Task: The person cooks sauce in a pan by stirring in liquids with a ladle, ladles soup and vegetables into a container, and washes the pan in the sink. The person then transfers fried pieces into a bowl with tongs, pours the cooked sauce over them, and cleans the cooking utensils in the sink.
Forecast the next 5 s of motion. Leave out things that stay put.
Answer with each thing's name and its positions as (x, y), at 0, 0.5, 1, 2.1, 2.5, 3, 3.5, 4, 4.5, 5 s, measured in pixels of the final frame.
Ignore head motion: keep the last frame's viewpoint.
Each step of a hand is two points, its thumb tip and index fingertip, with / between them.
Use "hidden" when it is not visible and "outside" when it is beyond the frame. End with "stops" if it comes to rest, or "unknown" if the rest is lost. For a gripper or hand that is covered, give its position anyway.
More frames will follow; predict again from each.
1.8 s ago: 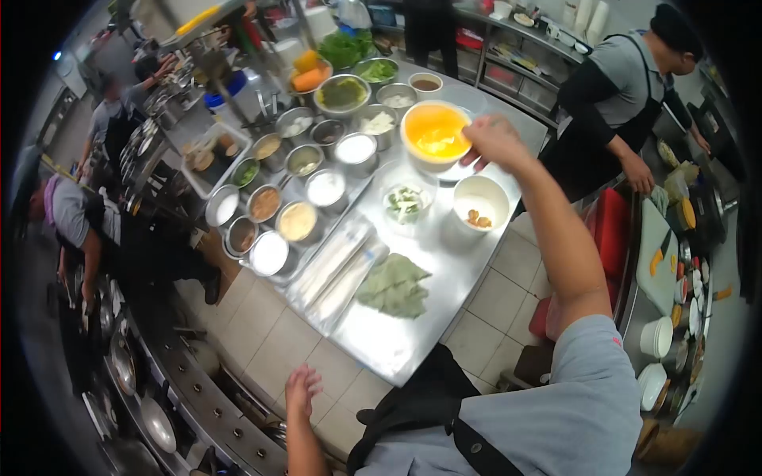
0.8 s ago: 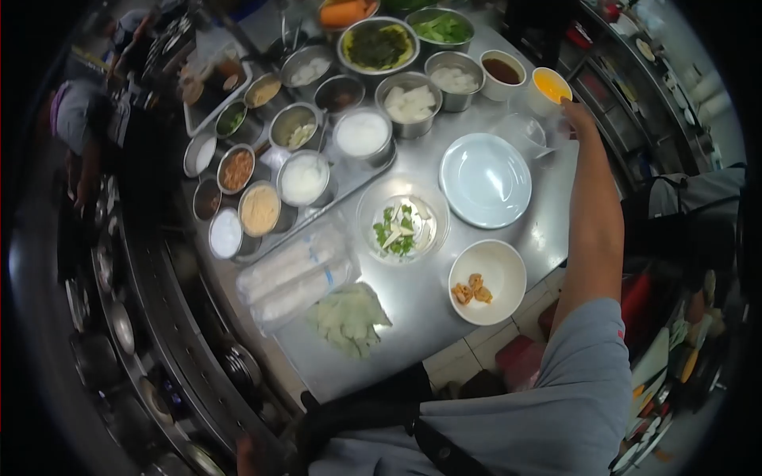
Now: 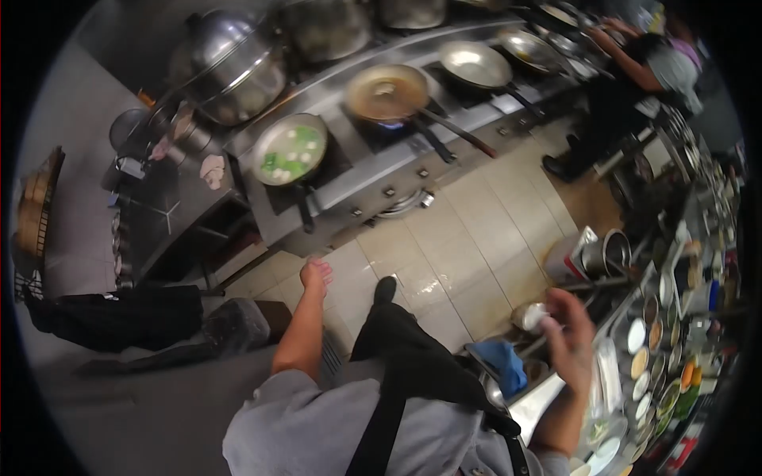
silver frying pan with black handle: (292, 151) (285, 147) (288, 145) (283, 100) (335, 100) (489, 190) (582, 355) (617, 466) outside outside
long steel ladle with dark grip: hidden hidden outside outside outside (520, 318) outside outside hidden hidden
left hand: (317, 252)/(325, 256) (313, 198)/(311, 201) (297, 218)/(293, 215) (278, 180)/(271, 187) (282, 203)/(278, 197) (379, 265)/(381, 256) (475, 413)/(479, 408) outside outside outside
right hand: (547, 320)/(557, 291) (347, 159)/(353, 148) (446, 122)/(460, 113) outside (402, 57)/(406, 45) (483, 371)/(492, 359) outside outside unknown

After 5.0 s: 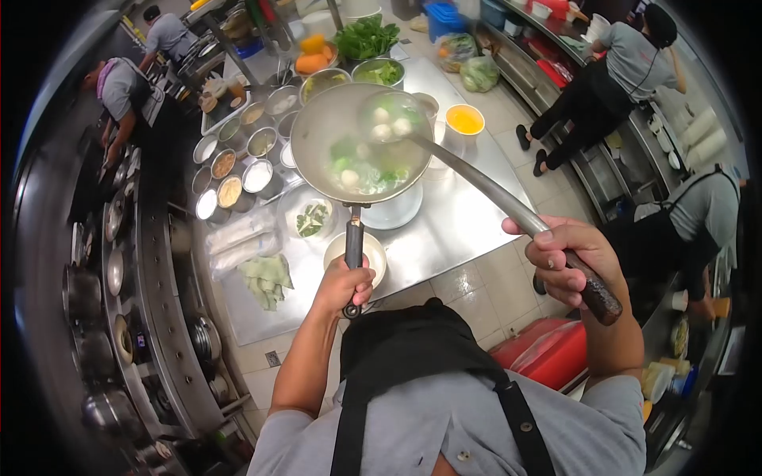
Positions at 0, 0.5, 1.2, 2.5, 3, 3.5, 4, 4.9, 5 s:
silver frying pan with black handle: (361, 144) (350, 147) (347, 145) (357, 149) (355, 148) (355, 138) (376, 124) (402, 118) (404, 118)
long steel ladle with dark grip: (479, 178) (505, 174) (486, 213) (424, 235) (493, 200) (511, 205) (496, 202) (513, 186) (513, 184)
left hand: (372, 268)/(364, 266) (362, 266)/(353, 263) (350, 265)/(343, 263) (367, 269)/(357, 269) (366, 263)/(355, 264) (360, 256)/(352, 252) (369, 243)/(361, 241) (386, 240)/(379, 237) (387, 240)/(379, 237)
right hand: (545, 229)/(514, 226) (562, 222)/(535, 217) (509, 283)/(509, 265) (496, 266)/(463, 263) (555, 247)/(524, 239) (541, 261)/(524, 249) (503, 292)/(509, 270) (527, 269)/(531, 240) (529, 266)/(533, 237)

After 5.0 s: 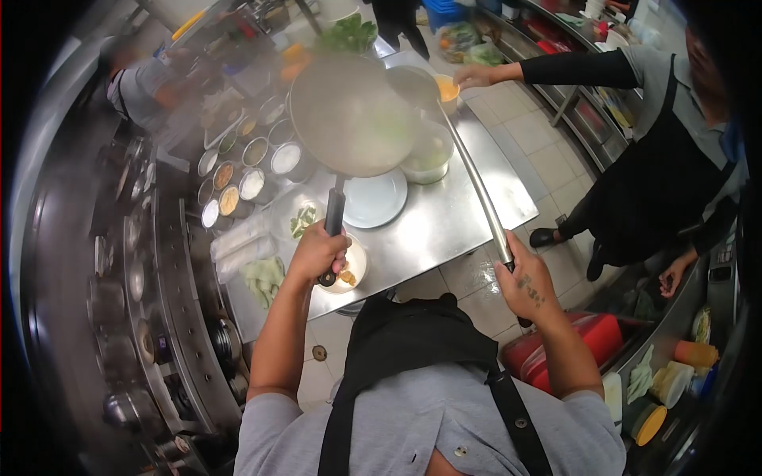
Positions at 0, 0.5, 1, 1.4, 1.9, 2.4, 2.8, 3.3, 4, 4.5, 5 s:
silver frying pan with black handle: (355, 117) (358, 117) (358, 115) (336, 118) (121, 305) (119, 392) (145, 444) outside outside outside outside
long steel ladle with dark grip: (469, 170) (469, 165) (475, 159) (461, 157) (176, 240) (121, 342) (131, 377) (160, 441) outside outside outside
left hand: (348, 239)/(341, 236) (349, 240)/(343, 239) (351, 241)/(346, 239) (343, 235)/(339, 235) (207, 329)/(206, 328) (164, 414)/(164, 414) (169, 440)/(170, 443) outside outside outside outside
right hand: (502, 261)/(506, 228) (509, 254)/(512, 220) (523, 248)/(522, 212) (508, 247)/(496, 220) (307, 290)/(301, 245) (145, 369)/(146, 357) (137, 386)/(140, 383) (151, 435)/(154, 437) outside outside outside

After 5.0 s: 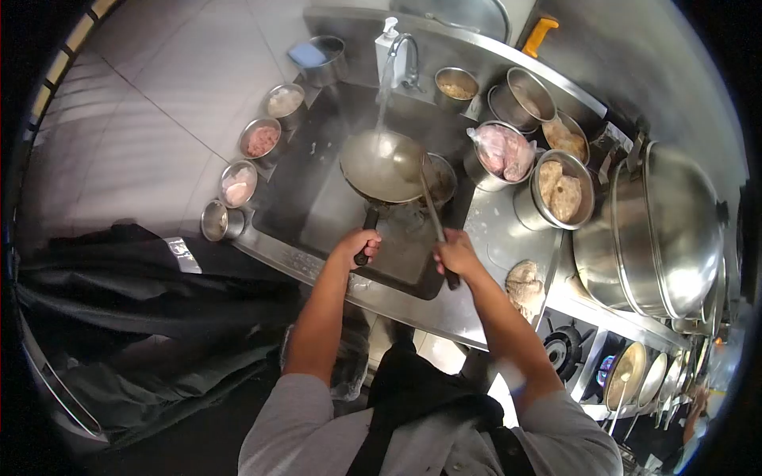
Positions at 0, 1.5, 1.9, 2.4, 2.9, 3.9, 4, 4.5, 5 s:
silver frying pan with black handle: (383, 167) (339, 203) (560, 352) (571, 365) (566, 353) (580, 367) stops
long steel ladle with dark grip: (427, 200) (582, 383) (727, 294) (709, 280) (707, 283) (707, 283) (707, 283) (707, 283) hidden
sauce-stained frying pan with black handle: (626, 376) (626, 376) (626, 376) (626, 376) (626, 376) (624, 379) (624, 379) (618, 387) (614, 422)
long steel ladle with brown wooden grip: (619, 405) (619, 405) (619, 405) (619, 405) (612, 404) (616, 406) (615, 410) (608, 430) (575, 471)
left hand: (381, 235)/(371, 236) (377, 337)/(374, 336) (499, 458)/(501, 452) (528, 434)/(527, 430) (520, 421)/(518, 418) (606, 433)/(605, 432) (603, 435)/(601, 434) (580, 442)/(580, 438) (573, 467)/(573, 464)
right hand: (435, 245)/(432, 243) (585, 452)/(584, 435) (709, 358)/(713, 349) (707, 333)/(711, 326) (609, 443)/(617, 438) (615, 445)/(616, 441) (613, 450)/(615, 446) (595, 471)/(593, 469) outside

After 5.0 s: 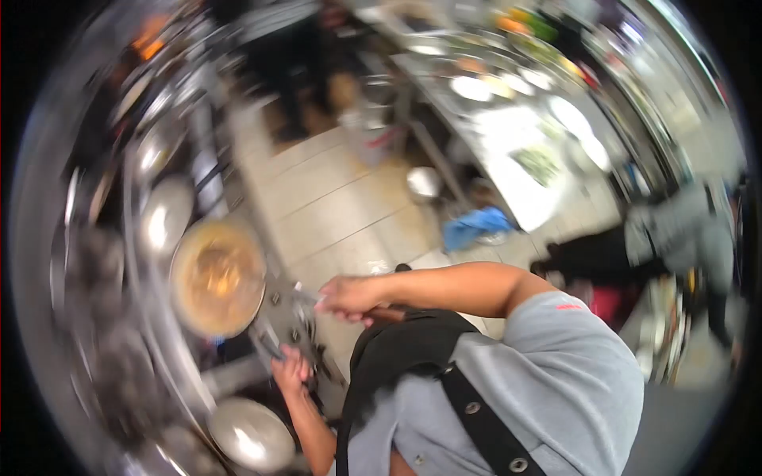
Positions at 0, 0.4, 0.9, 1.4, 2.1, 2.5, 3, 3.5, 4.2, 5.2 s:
sauce-stained frying pan with black handle: (218, 278) (329, 187) (533, 119) (555, 116) (551, 112) (552, 116) (544, 114) (535, 112) (555, 109) (541, 113)
long steel ladle with brown wooden grip: (298, 293) (438, 246) (599, 174) (619, 156) (639, 151) (644, 143) (640, 137) (610, 148) (611, 141) (636, 136)
left hand: (295, 347)/(292, 353) (380, 319)/(370, 318) (559, 217)/(553, 213) (575, 195)/(570, 190) (604, 195)/(601, 193) (609, 196)/(606, 194) unknown
right hand: (319, 303)/(330, 309) (493, 285)/(483, 294) (639, 212)/(630, 215) (649, 194)/(647, 196) (669, 161)/(664, 167) (672, 156)/(668, 160) (665, 151)/(661, 154) (637, 177)/(635, 176) (641, 170)/(635, 165) (662, 151)/(657, 154)

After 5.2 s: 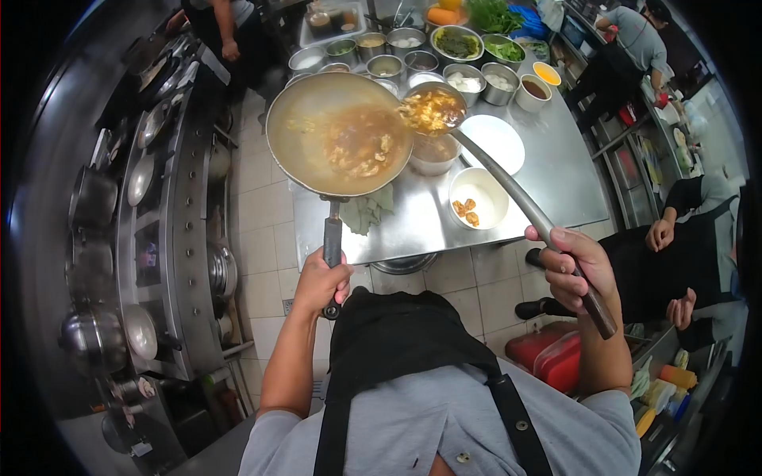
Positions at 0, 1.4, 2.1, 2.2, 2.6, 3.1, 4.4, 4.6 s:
sauce-stained frying pan with black handle: (339, 134) (402, 88) (398, 82) (402, 84) (411, 81) (391, 74) (125, 441) (148, 456)
long steel ladle with brown wooden grip: (502, 178) (482, 150) (501, 184) (510, 187) (484, 146) (512, 180) (103, 378) (122, 417)
left hand: (351, 266)/(341, 263) (356, 215)/(348, 217) (348, 212)/(342, 205) (346, 210)/(341, 203) (346, 210)/(340, 203) (344, 203)/(340, 202) (142, 429)/(144, 431) (163, 452)/(164, 453)
right hand: (560, 227)/(532, 230) (515, 235)/(522, 206) (562, 259)/(557, 228) (566, 259)/(563, 228) (518, 231)/(526, 203) (567, 266)/(565, 232) (111, 375)/(112, 375) (126, 408)/(128, 408)

